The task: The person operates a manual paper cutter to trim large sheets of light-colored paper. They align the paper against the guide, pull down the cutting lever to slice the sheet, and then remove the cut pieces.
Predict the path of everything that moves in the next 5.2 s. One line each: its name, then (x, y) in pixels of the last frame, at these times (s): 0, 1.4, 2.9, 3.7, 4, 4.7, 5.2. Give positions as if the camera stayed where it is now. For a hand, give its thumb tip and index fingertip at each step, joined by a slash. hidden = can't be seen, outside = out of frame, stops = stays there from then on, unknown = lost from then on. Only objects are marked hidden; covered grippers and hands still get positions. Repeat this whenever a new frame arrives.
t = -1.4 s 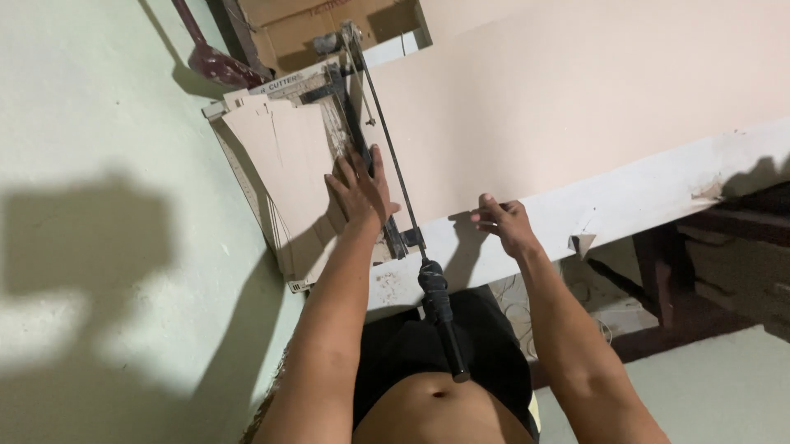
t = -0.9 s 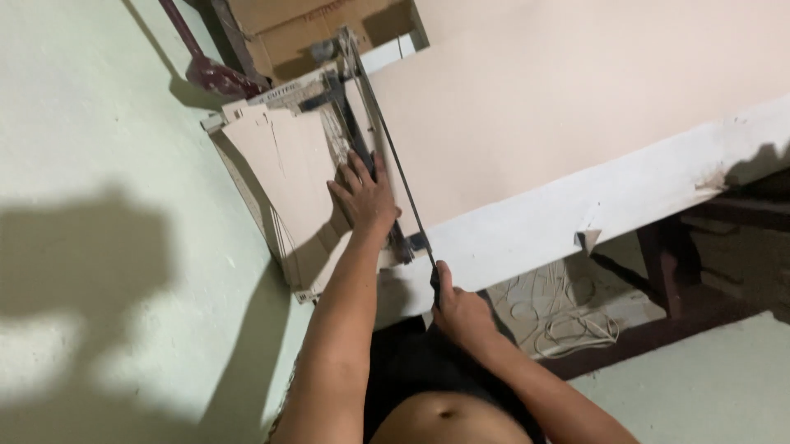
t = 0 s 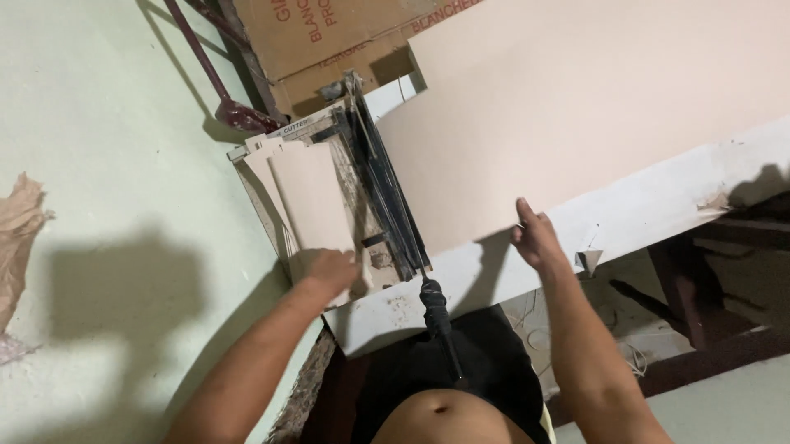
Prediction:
paper cutter lever with black handle: (416, 250) (416, 250) (416, 250) (421, 231) (413, 247) (419, 249) (419, 249)
large beige paper sheet: (586, 123) (552, 122) (563, 128) (566, 114) (566, 114) (572, 133) (560, 132)
narrow beige paper strip: hidden hidden hidden (386, 171) (380, 177) (312, 206) (312, 204)
left hand: (349, 277)/(350, 278) (398, 232)/(374, 178) (391, 227)/(373, 185) (397, 229)/(377, 176) (401, 227)/(405, 198) (368, 235)/(367, 216) (399, 221)/(379, 181)
right hand: (521, 199)/(524, 215) (421, 296)/(433, 248) (483, 214)/(480, 225) (441, 301)/(440, 265) (435, 307)/(451, 265) (497, 224)/(493, 233) (489, 223)/(486, 236)

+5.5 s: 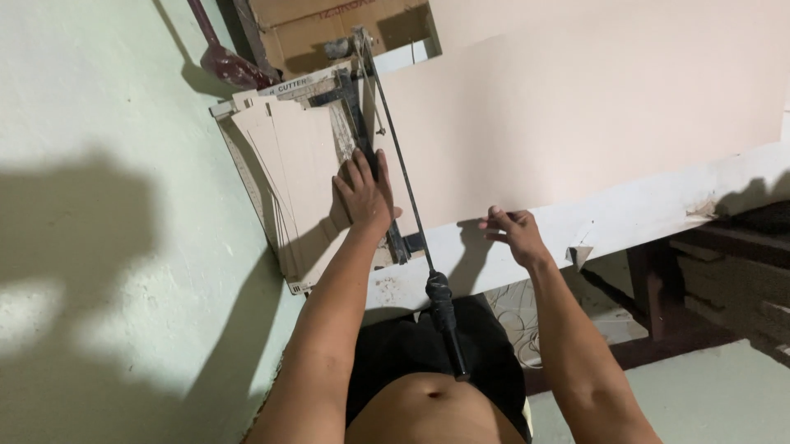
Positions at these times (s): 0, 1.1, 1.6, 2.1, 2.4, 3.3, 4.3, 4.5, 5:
large beige paper sheet: (578, 117) (595, 121) (595, 148) (590, 154) (584, 166) (576, 108) (576, 108) (576, 108) (581, 144)
narrow beige paper strip: hidden (382, 153) (314, 185) (308, 181) (308, 181) (308, 181) (308, 181) (308, 181) hidden
narrow beige paper strip: hidden hidden hidden hidden hidden hidden (386, 152) (386, 161) (316, 182)
left hand: (399, 213)/(379, 155) (405, 231)/(412, 220) (358, 237)/(365, 218) (376, 206)/(370, 178) (380, 201)/(371, 170) (394, 209)/(378, 151) (401, 216)/(409, 171) (397, 239)/(405, 230) (368, 223)/(369, 207)
right hand: (491, 207)/(485, 218) (473, 259)/(459, 246) (527, 223)/(528, 234) (515, 231)/(513, 244) (511, 251)/(506, 263) (462, 224)/(466, 232) (435, 321)/(456, 264) (488, 236)/(484, 233) (519, 219)/(520, 230)

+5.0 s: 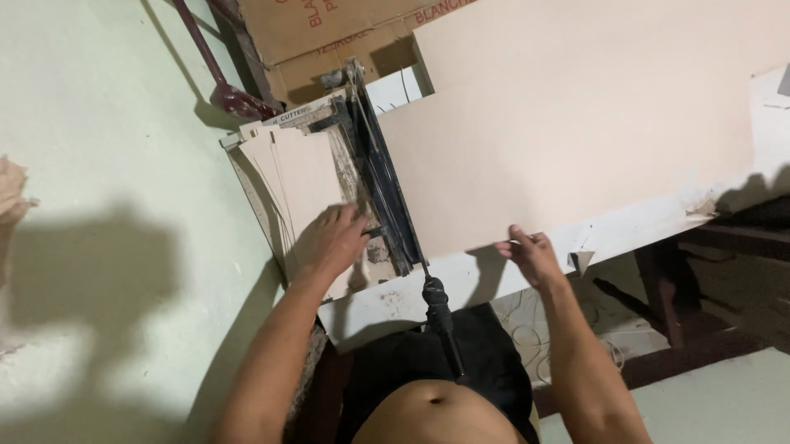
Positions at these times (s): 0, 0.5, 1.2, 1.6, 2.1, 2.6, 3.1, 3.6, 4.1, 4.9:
large beige paper sheet: (568, 150) (552, 141) (553, 123) (553, 123) (553, 123) (541, 133) (535, 124) stops
narrow beige paper strip: hidden hidden hidden (384, 170) (337, 195) (312, 195) (312, 195) (312, 195) hidden hidden
narrow beige paper strip: hidden hidden hidden hidden hidden hidden hidden (389, 170) (351, 199) (315, 195)
left hand: (366, 237)/(366, 222) (388, 213)/(374, 181) (396, 228)/(375, 174) (399, 226)/(379, 180) (375, 265)/(373, 267) (387, 215)/(377, 185) (399, 228)/(378, 175) (405, 229)/(380, 176) (381, 274)/(379, 272) (399, 226)/(377, 172)
right hand: (513, 227)/(516, 237) (489, 229)/(488, 242) (423, 312)/(440, 253) (431, 310)/(440, 265) (499, 197)/(516, 209) (483, 220)/(478, 232) (448, 239)/(457, 236) (432, 310)/(443, 264) (494, 196)/(509, 209) (463, 215)/(464, 238)

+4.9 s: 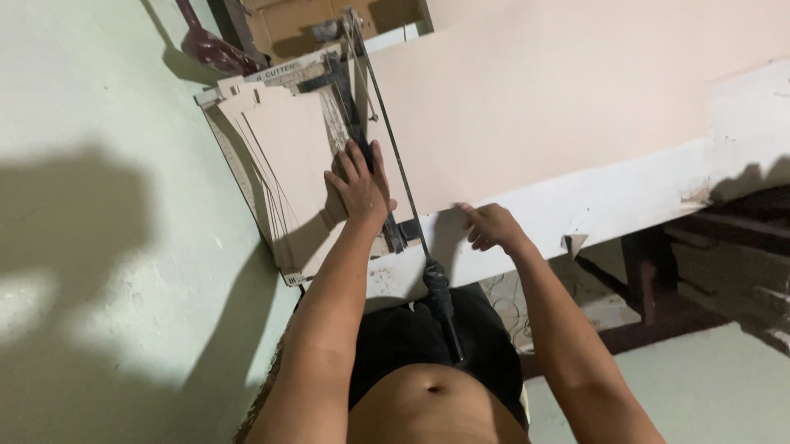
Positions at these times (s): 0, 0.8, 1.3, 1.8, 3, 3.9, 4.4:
large beige paper sheet: (541, 101) (541, 101) (555, 123) (525, 106) (546, 108) (517, 109) (524, 104)
narrow beige paper strip: hidden (379, 144) (309, 171) (307, 167) (307, 167) hidden hidden
narrow beige paper strip: hidden hidden hidden hidden (382, 143) (308, 166) (308, 166)
left hand: (394, 204)/(372, 145) (393, 190)/(403, 163) (341, 230)/(347, 222) (396, 203)/(374, 144) (415, 207)/(407, 196) (401, 199)/(376, 141) (397, 202)/(377, 143)
right hand: (463, 197)/(462, 220) (439, 284)/(457, 239) (516, 202)/(512, 213) (474, 194)/(473, 216) (460, 261)/(458, 236) (487, 188)/(481, 204) (425, 287)/(437, 245)

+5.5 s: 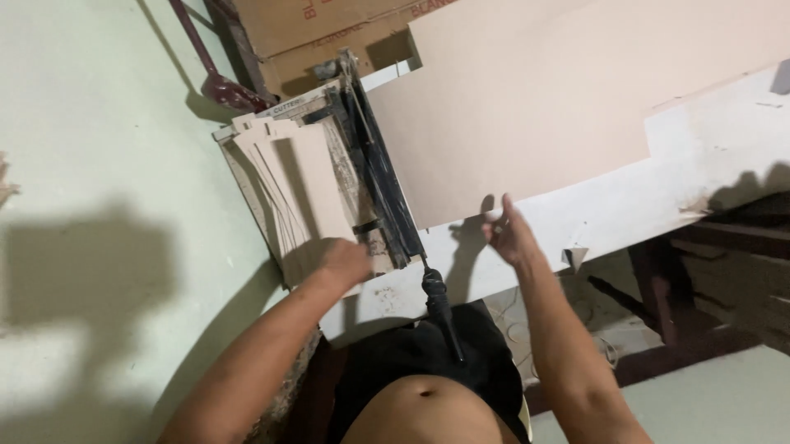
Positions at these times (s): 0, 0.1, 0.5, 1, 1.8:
large beige paper sheet: (513, 126) (518, 130) (498, 141) (495, 130) (495, 130)
left hand: (362, 266)/(361, 268) (345, 267)/(347, 259) (392, 214)/(375, 176) (392, 219)/(370, 172) (404, 212)/(388, 180)
right hand: (500, 197)/(493, 213) (508, 197)/(512, 209) (477, 214)/(473, 228) (417, 281)/(438, 243) (420, 312)/(447, 256)

